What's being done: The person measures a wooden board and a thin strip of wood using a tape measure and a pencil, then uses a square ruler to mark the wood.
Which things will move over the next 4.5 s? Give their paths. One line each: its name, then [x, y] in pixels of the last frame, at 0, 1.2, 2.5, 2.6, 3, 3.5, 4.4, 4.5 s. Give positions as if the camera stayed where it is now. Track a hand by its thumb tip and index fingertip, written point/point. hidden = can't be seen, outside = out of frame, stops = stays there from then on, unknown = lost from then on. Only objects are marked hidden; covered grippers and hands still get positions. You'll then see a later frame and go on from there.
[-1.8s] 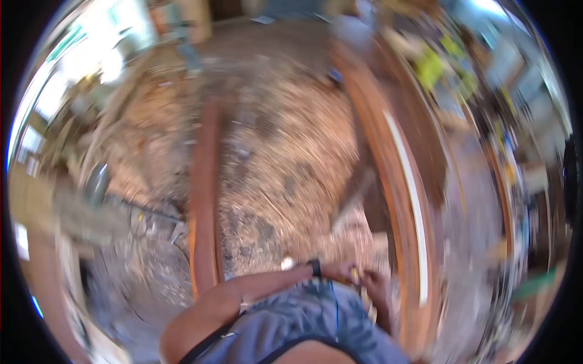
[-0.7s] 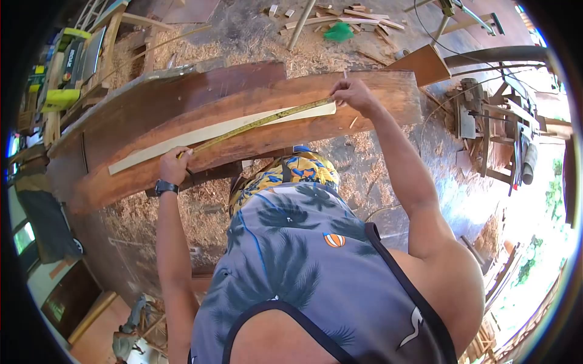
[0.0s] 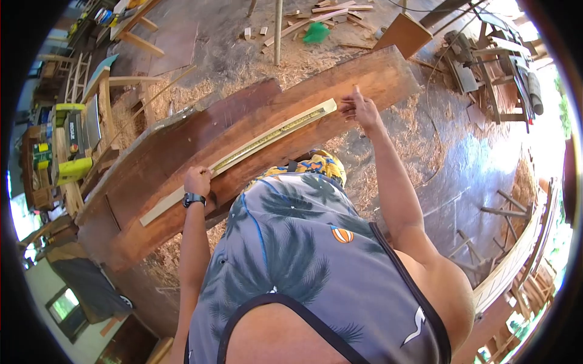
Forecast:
pencil: [355, 91] [343, 97] [326, 98] [326, 99] [326, 100] [326, 101] [323, 89] [320, 89]
right hand: [352, 91]/[344, 98] [339, 99]/[333, 96] [327, 98]/[326, 101] [327, 98]/[326, 102] [327, 100]/[324, 103] [327, 100]/[325, 104] [323, 90]/[319, 92] [319, 91]/[315, 90]

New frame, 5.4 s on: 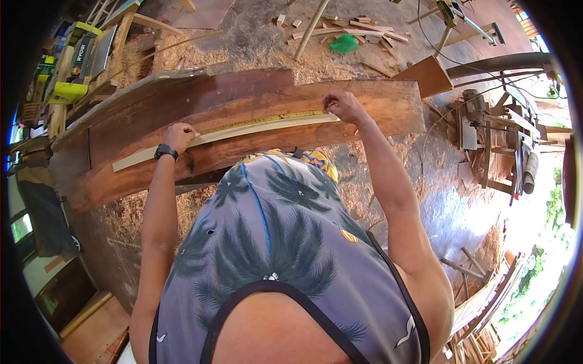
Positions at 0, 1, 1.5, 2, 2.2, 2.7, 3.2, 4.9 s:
yellow tape measure: [259, 120] [257, 121] [258, 121] [251, 122] stops
pencil: [332, 103] [330, 106] [330, 105] [299, 117] [297, 116] [296, 116] [294, 117] [302, 114]
right hand: [329, 108]/[325, 103] [327, 110]/[325, 103] [327, 108]/[324, 103] [298, 117]/[298, 119] [297, 120]/[295, 120] [298, 118]/[293, 119] [298, 118]/[293, 119] [302, 117]/[298, 118]

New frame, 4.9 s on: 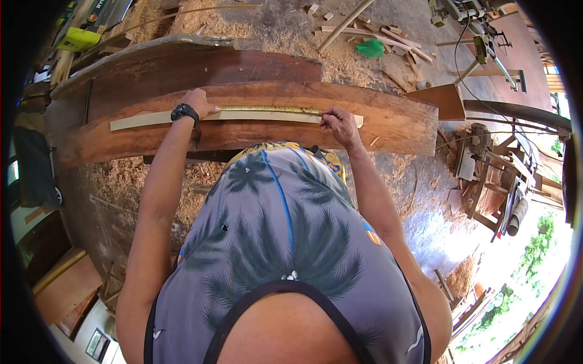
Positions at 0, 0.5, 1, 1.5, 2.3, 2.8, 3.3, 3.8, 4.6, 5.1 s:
yellow tape measure: [271, 108] [272, 108] [273, 108] [277, 109] [280, 109] [280, 109] [280, 109] [270, 110] [190, 112] [192, 113]
pencil: [327, 113] [327, 113] [328, 113] [355, 107] [359, 104] [356, 103] [357, 103] [358, 105] [368, 105] [367, 104]
left hand: [216, 108]/[202, 102] [216, 108]/[202, 102] [216, 108]/[202, 102] [217, 108]/[203, 104] [217, 108]/[203, 106] [217, 110]/[203, 104] [217, 110]/[203, 107] [211, 110]/[198, 106] [113, 124]/[106, 123] [115, 125]/[110, 122]
right hand: [326, 116]/[322, 116] [327, 117]/[322, 117] [327, 117]/[322, 117] [350, 108]/[349, 104] [352, 116]/[354, 113] [352, 115]/[352, 112] [352, 114]/[351, 112] [352, 114]/[353, 112] [361, 115]/[359, 113] [362, 116]/[362, 114]

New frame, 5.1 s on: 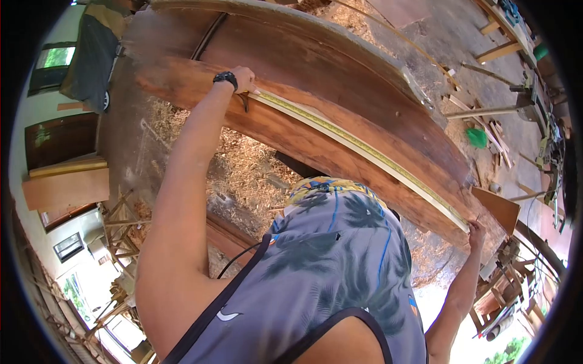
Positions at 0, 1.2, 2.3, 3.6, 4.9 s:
yellow tape measure: [369, 150] [355, 140] [341, 134] [338, 132] [248, 103]
pencil: [477, 217] [446, 175] [296, 104] [297, 104] [408, 166]
left hand: [257, 93]/[248, 84] [257, 88]/[253, 82] [257, 92]/[249, 86] [254, 92]/[248, 85] [246, 105]/[238, 99]
right hand: [470, 224]/[470, 221] [443, 170]/[436, 172] [298, 104]/[294, 105] [298, 104]/[296, 106] [390, 174]/[395, 165]

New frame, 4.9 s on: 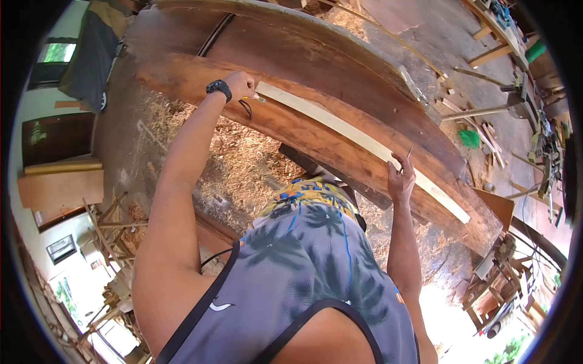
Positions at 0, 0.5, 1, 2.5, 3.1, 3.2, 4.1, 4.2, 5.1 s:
yellow tape measure: [256, 96] [306, 133] [295, 108] [291, 96] [297, 97] [297, 96] [299, 98] [300, 98] [301, 80]
pencil: [408, 155] [349, 139] [333, 111] [346, 102] [352, 101] [351, 102] [356, 103] [354, 109] [358, 115]
left hand: [255, 97]/[247, 92] [305, 132]/[301, 125] [281, 101]/[276, 96] [267, 83]/[264, 80] [273, 86]/[270, 83] [273, 85]/[270, 83] [274, 86]/[270, 85] [274, 86]/[270, 84] [274, 79]/[269, 79]
right hand: [391, 163]/[395, 154] [332, 156]/[335, 146] [318, 120]/[320, 117] [331, 112]/[332, 107] [336, 111]/[339, 104] [336, 111]/[338, 105] [338, 106]/[343, 103] [346, 105]/[349, 105] [351, 111]/[348, 112]

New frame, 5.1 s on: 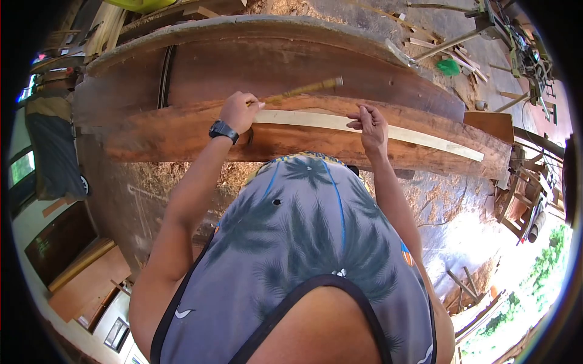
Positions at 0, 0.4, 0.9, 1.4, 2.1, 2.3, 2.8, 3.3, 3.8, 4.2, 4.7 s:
yellow tape measure: [291, 93] [288, 117] [354, 134] [359, 128] [355, 124] [345, 123] [336, 121] [335, 121] [358, 125] [362, 126] [363, 127]
pencil: [367, 110] [334, 118] [404, 130] [421, 125] [395, 111] [384, 110] [375, 106] [374, 106] [424, 121] [429, 124] [430, 126]
left hand: [262, 104]/[256, 105] [313, 127]/[317, 131] [304, 121]/[307, 125] [297, 120]/[301, 123] [315, 126]/[317, 127] [306, 124]/[310, 126] [294, 121]/[298, 124] stops
right hand: [359, 109]/[354, 109] [322, 135]/[326, 128] [390, 142]/[396, 140] [406, 138]/[414, 136] [385, 126]/[391, 125] [374, 125]/[379, 123] [365, 121]/[372, 120] [364, 121]/[371, 119] [408, 135]/[418, 135] [415, 138]/[426, 137] [413, 140]/[424, 138]

